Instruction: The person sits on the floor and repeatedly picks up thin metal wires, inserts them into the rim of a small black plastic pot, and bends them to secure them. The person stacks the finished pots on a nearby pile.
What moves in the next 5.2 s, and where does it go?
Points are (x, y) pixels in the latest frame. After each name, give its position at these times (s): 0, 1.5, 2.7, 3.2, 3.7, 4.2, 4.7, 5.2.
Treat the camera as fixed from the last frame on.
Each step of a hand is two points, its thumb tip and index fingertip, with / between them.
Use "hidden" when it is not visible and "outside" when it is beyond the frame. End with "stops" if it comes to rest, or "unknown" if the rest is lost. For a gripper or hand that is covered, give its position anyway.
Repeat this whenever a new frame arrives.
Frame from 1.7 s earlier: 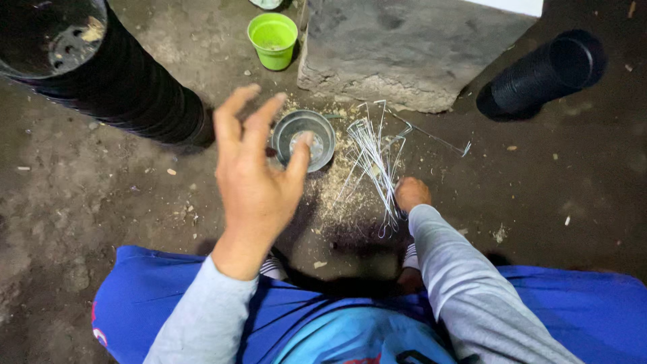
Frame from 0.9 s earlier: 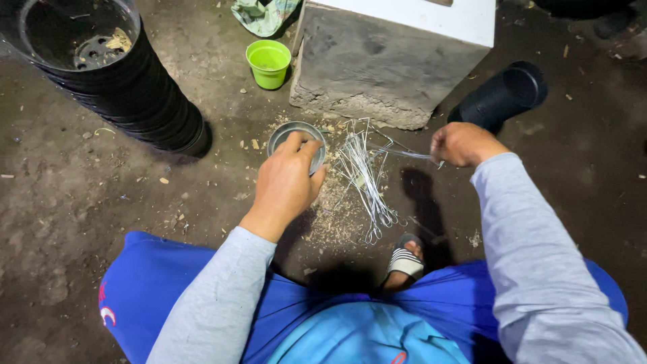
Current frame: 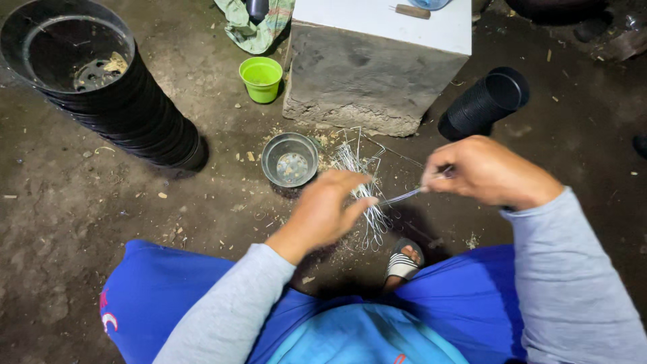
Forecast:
small black plastic pot: (290, 161) (290, 161) (290, 161) (290, 161) (289, 157) (287, 157) (284, 148) (342, 177)
thin metal wire hanger: (406, 195) (360, 155) (312, 140) (311, 141) (375, 87) (366, 77) (369, 66) (383, 58)
left hand: (373, 202)/(369, 179) (357, 171)/(356, 167) (286, 118)/(291, 105) (292, 112)/(299, 96) (304, 185)/(297, 179) (297, 182)/(298, 182) (296, 166)/(293, 161) (323, 170)/(325, 165)
right hand: (432, 188)/(430, 184) (364, 149)/(362, 154) (345, 184)/(336, 192) (346, 235)/(344, 240) (360, 182)/(358, 181) (363, 174)/(361, 172) (365, 165)/(364, 162) (365, 167)/(363, 161)

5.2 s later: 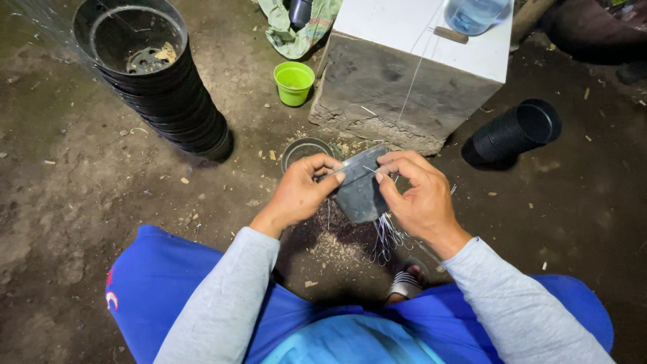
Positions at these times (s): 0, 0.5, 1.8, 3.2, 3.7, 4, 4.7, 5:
small black plastic pot: (360, 185) (363, 184) (351, 175) (356, 179) (354, 184) (350, 179) stops
thin metal wire hanger: (416, 76) (403, 74) hidden (444, 105) (421, 91) (409, 88) (399, 89) (397, 82)
left hand: (342, 176)/(344, 172) (351, 180)/(354, 176) (367, 185)/(362, 172) (362, 194)/(362, 192) (367, 193)/(364, 175) (366, 187)/(369, 180) (369, 190)/(368, 186) (364, 186)/(367, 180)
right hand: (384, 179)/(383, 172) (376, 184)/(378, 179) (367, 191)/(376, 188) (369, 200)/(374, 189) (375, 190)/(378, 189) (373, 195)/(375, 192) (366, 195)/(379, 192) (365, 198)/(369, 195)

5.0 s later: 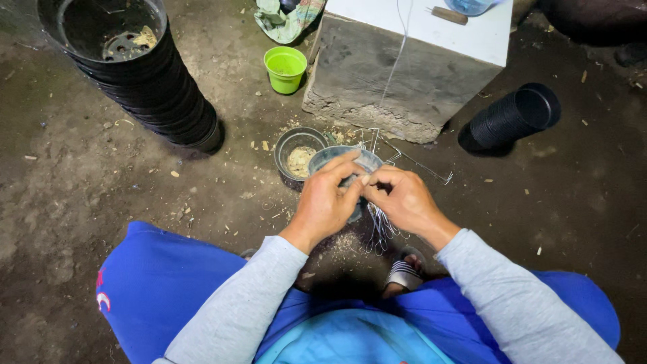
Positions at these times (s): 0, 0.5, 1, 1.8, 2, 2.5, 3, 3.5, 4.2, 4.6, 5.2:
small black plastic pot: (346, 172) (348, 182) (348, 177) (339, 187) (337, 186) (345, 186) (349, 194) (351, 207) (369, 195) (373, 189) (374, 193)
thin metal wire hanger: (394, 67) (403, 67) (371, 61) (349, 74) (348, 78) (358, 81) (363, 81) (368, 95) (360, 100) (352, 90) (351, 92)
left hand: (361, 178)/(364, 172) (364, 178)/(363, 171) (350, 167)/(348, 161) (309, 140)/(313, 142) (297, 137)/(301, 140) (300, 139)/(306, 141) (306, 140)/(314, 141) (317, 143)/(324, 144) (367, 185)/(371, 175) stops
right hand: (362, 190)/(366, 187) (363, 199)/(365, 193) (415, 139)/(446, 109) (407, 153)/(403, 152) (398, 155)/(394, 152) (396, 161)/(393, 153) (399, 166)/(396, 156) (393, 188)/(389, 182) (399, 168)/(399, 162) (392, 170)/(394, 166) (392, 169)/(394, 165)

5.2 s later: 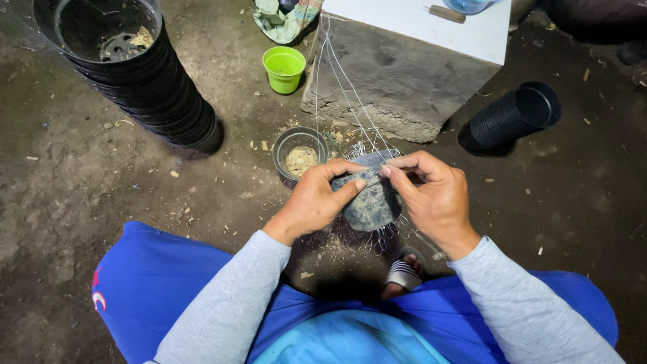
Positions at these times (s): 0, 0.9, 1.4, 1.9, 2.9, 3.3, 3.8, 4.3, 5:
small black plastic pot: (369, 192) (350, 154) (355, 157) (353, 162) (361, 203) (353, 197) (355, 201) (357, 211) (356, 214)
thin metal wire hanger: (346, 91) (366, 80) (397, 74) (377, 81) (353, 96) (321, 96) (318, 97) (322, 99) (329, 94)
left hand: (364, 184)/(368, 174) (364, 194)/(365, 185) (361, 201)/(367, 190) (372, 196)/(363, 191) (369, 191)/(374, 185) (358, 180)/(359, 178) (361, 176)/(362, 177) (365, 185)/(366, 182) (369, 182)/(371, 178)
right hand: (387, 169)/(389, 164) (380, 188)/(386, 180) (380, 193)/(387, 184) (376, 197)/(382, 188) (379, 192)/(381, 192) (370, 202)/(371, 200) (370, 202)/(369, 188) (370, 195)/(376, 193) (366, 194)/(368, 195)

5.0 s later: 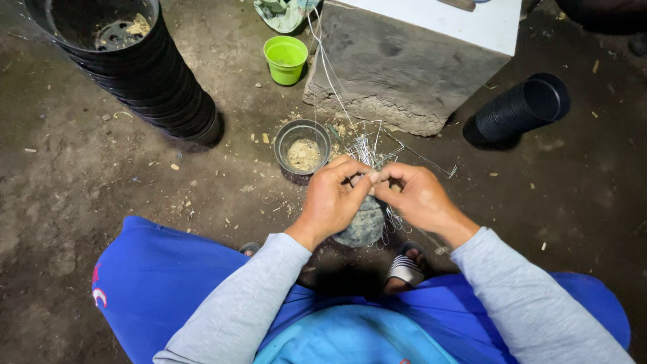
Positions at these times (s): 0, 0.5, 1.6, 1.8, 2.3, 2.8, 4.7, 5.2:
small black plastic pot: (360, 210) (356, 195) (326, 185) (312, 195) (279, 170) outside hidden hidden
thin metal wire hanger: (333, 86) (343, 79) (318, 124) (337, 146) (265, 76) hidden hidden hidden
left hand: (373, 178)/(375, 173) (371, 180)/(371, 175) (304, 126)/(314, 105) (328, 135)/(341, 112) (223, 53)/(229, 15) (46, 28)/(1, 14) unknown
right hand: (370, 190)/(372, 190) (374, 200)/(371, 196) (342, 222)/(339, 212) (334, 234)/(325, 212) (321, 200)/(298, 190) (145, 7)/outside (400, 150)/(404, 147) (410, 145)/(411, 140)

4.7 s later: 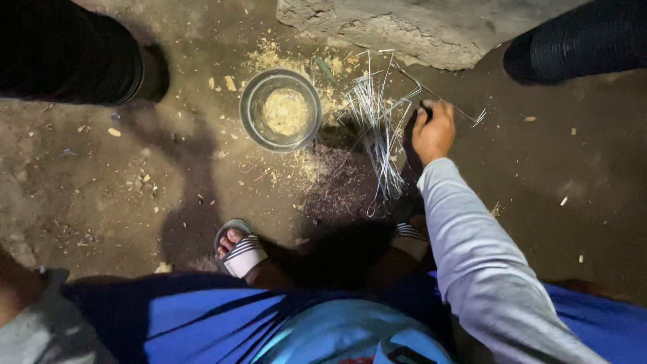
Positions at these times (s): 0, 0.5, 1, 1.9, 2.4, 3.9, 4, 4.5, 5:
thin metal wire hanger: (440, 98) (434, 93) (416, 98) (375, 275) (368, 271) (364, 279) (364, 280) (349, 273) (328, 256)
right hand: (419, 104)/(424, 98) (431, 89)/(434, 82) (420, 116)/(414, 118) (376, 296)/(374, 301) (376, 286)/(374, 295) (375, 272)/(375, 277) (376, 273)/(375, 278) (367, 286)/(368, 277) (356, 282)/(357, 267)

